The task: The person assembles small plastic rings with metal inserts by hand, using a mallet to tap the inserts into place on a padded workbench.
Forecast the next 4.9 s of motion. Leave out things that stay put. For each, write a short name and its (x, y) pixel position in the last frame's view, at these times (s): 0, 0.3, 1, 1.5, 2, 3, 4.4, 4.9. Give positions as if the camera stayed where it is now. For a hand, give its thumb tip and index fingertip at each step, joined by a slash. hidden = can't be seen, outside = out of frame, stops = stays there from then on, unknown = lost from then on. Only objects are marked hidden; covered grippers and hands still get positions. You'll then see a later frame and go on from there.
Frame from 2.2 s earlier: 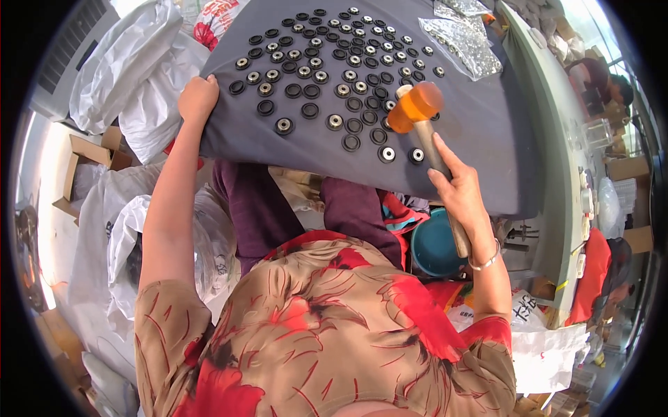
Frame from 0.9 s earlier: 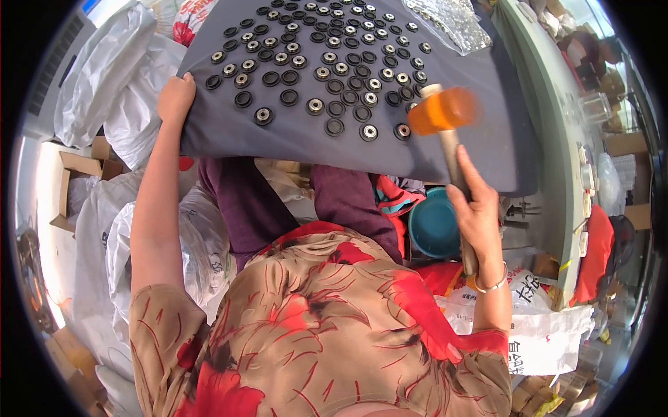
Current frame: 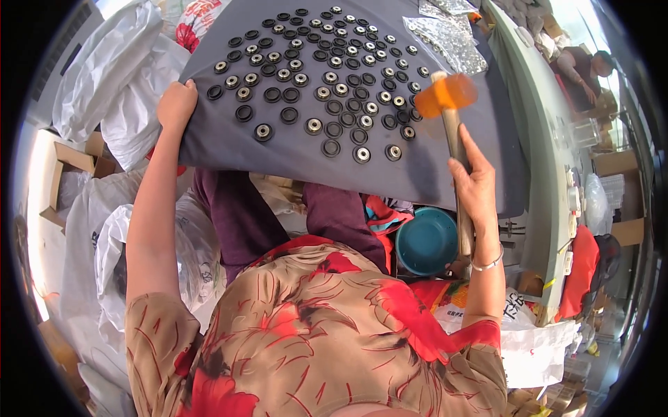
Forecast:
orange-headed mallet: (451, 119) (423, 104) (427, 106) (428, 92) (412, 102) (438, 92) (425, 66) (450, 69)
right hand: (449, 165)/(458, 132) (430, 142)/(434, 109) (434, 143)/(436, 109) (433, 135)/(439, 100) (419, 138)/(421, 106) (441, 121)/(446, 93) (427, 89)/(433, 64) (446, 90)/(453, 71)

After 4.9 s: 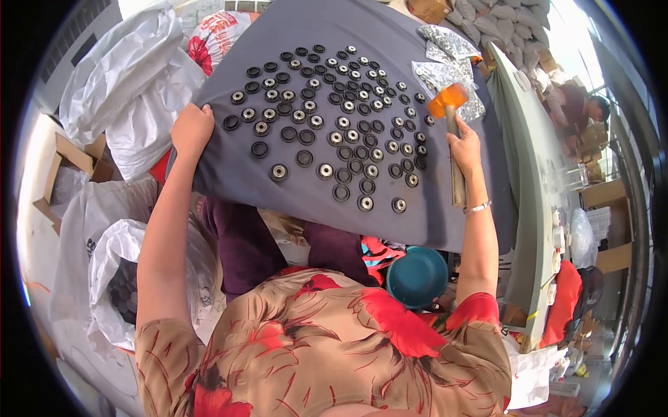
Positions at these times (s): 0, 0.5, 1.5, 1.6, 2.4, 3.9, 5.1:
orange-headed mallet: (451, 116) (446, 91) (407, 67) (401, 74) (425, 223) (396, 224) (471, 195)
right hand: (445, 136)/(453, 117) (442, 110)/(450, 90) (407, 90)/(410, 69) (403, 91)/(405, 70) (428, 264)/(433, 229) (391, 265)/(398, 227) (456, 203)/(461, 206)

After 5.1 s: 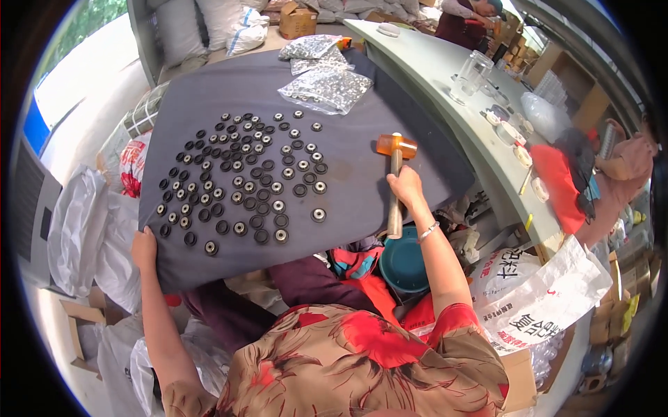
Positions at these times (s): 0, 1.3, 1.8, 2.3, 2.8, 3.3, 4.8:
black plastic cap: (222, 226) (222, 226) (221, 223) (235, 244) (236, 234) (235, 232) (210, 245)
left hand: (146, 226)/(143, 237) (157, 248)/(142, 250) (159, 244)/(144, 246) (167, 243)/(150, 245) (165, 242)/(149, 246) (162, 243)/(148, 247) (160, 247)/(146, 250)
right hand: (390, 176)/(399, 175) (220, 273)/(206, 244) (227, 224)/(223, 220) (243, 242)/(229, 228) (244, 232)/(231, 222) (244, 233)/(229, 221) (221, 247)/(216, 237)

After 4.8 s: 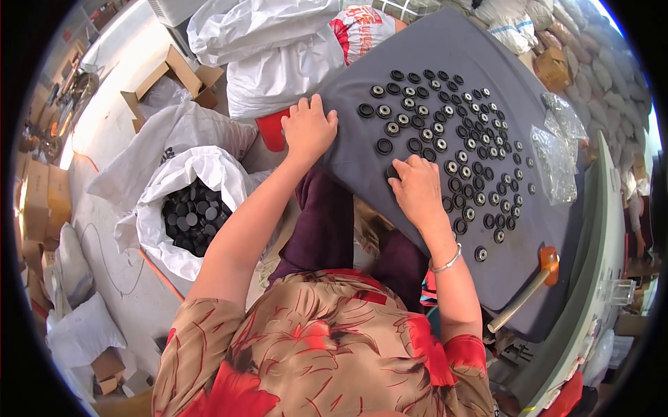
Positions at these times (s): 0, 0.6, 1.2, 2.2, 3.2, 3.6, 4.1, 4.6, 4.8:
black plastic cap: hidden (444, 200) hidden hidden (493, 262) (460, 206) (424, 186) stops
left hand: (331, 112)/(315, 99) (327, 109)/(310, 94) (326, 109)/(309, 96) (318, 104)/(304, 87) (320, 107)/(304, 93) (326, 111)/(309, 94) stops
right hand: (391, 179)/(397, 169) (437, 200)/(447, 194) (436, 187)/(444, 174) (429, 192)/(431, 185) (486, 264)/(498, 255) (454, 214)/(461, 195) (421, 196)/(423, 178) (434, 221)/(441, 212) (434, 211)/(439, 199)

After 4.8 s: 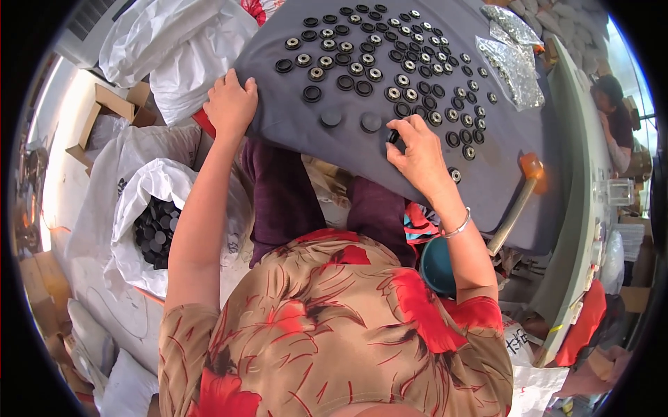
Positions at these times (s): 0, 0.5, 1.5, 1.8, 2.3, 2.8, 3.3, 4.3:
black plastic cap: (394, 137) (414, 139) (411, 163) stops
black plastic cap: hidden hidden (423, 152) (413, 144) (484, 184) (477, 195) (454, 173) (464, 176)
black plastic cap: (417, 125) (417, 125) (417, 125) (417, 125) (417, 125) (417, 125) (417, 125) (401, 126)
right hand: (390, 147)/(391, 133) (409, 149)/(411, 129) (431, 165)/(426, 148) (413, 156)/(411, 150) (478, 189)/(490, 180) (471, 200)/(479, 184) (448, 183)/(453, 167) (400, 135)/(407, 123)

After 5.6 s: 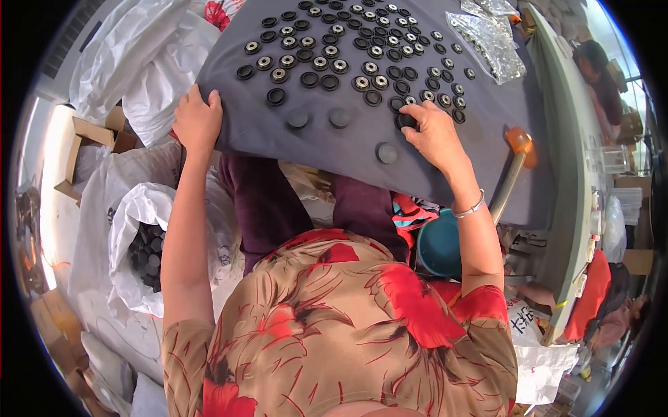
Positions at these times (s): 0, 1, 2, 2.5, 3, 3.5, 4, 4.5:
black plastic cap: (405, 122) hidden (407, 139) (407, 139) (407, 139) hidden hidden hidden
black plastic cap: (373, 98) (371, 103) (371, 83) (367, 93) (364, 103) hidden hidden hidden
black plastic cap: (329, 81) (329, 81) (329, 81) (329, 81) (329, 81) (311, 77) (274, 81) (277, 92)
left hand: (213, 93)/(192, 87) (215, 94)/(194, 87) (214, 95)/(194, 89) (217, 95)/(196, 88) (215, 93)/(194, 86) (219, 92)/(197, 86) (221, 95)/(200, 89) (225, 92)/(205, 91)
right hand: (407, 131)/(404, 111) (371, 109)/(374, 97) (373, 93)/(369, 76) (367, 98)/(367, 87) (365, 91)/(362, 75) (314, 84)/(318, 72) (274, 83)/(273, 71) (280, 98)/(283, 82)

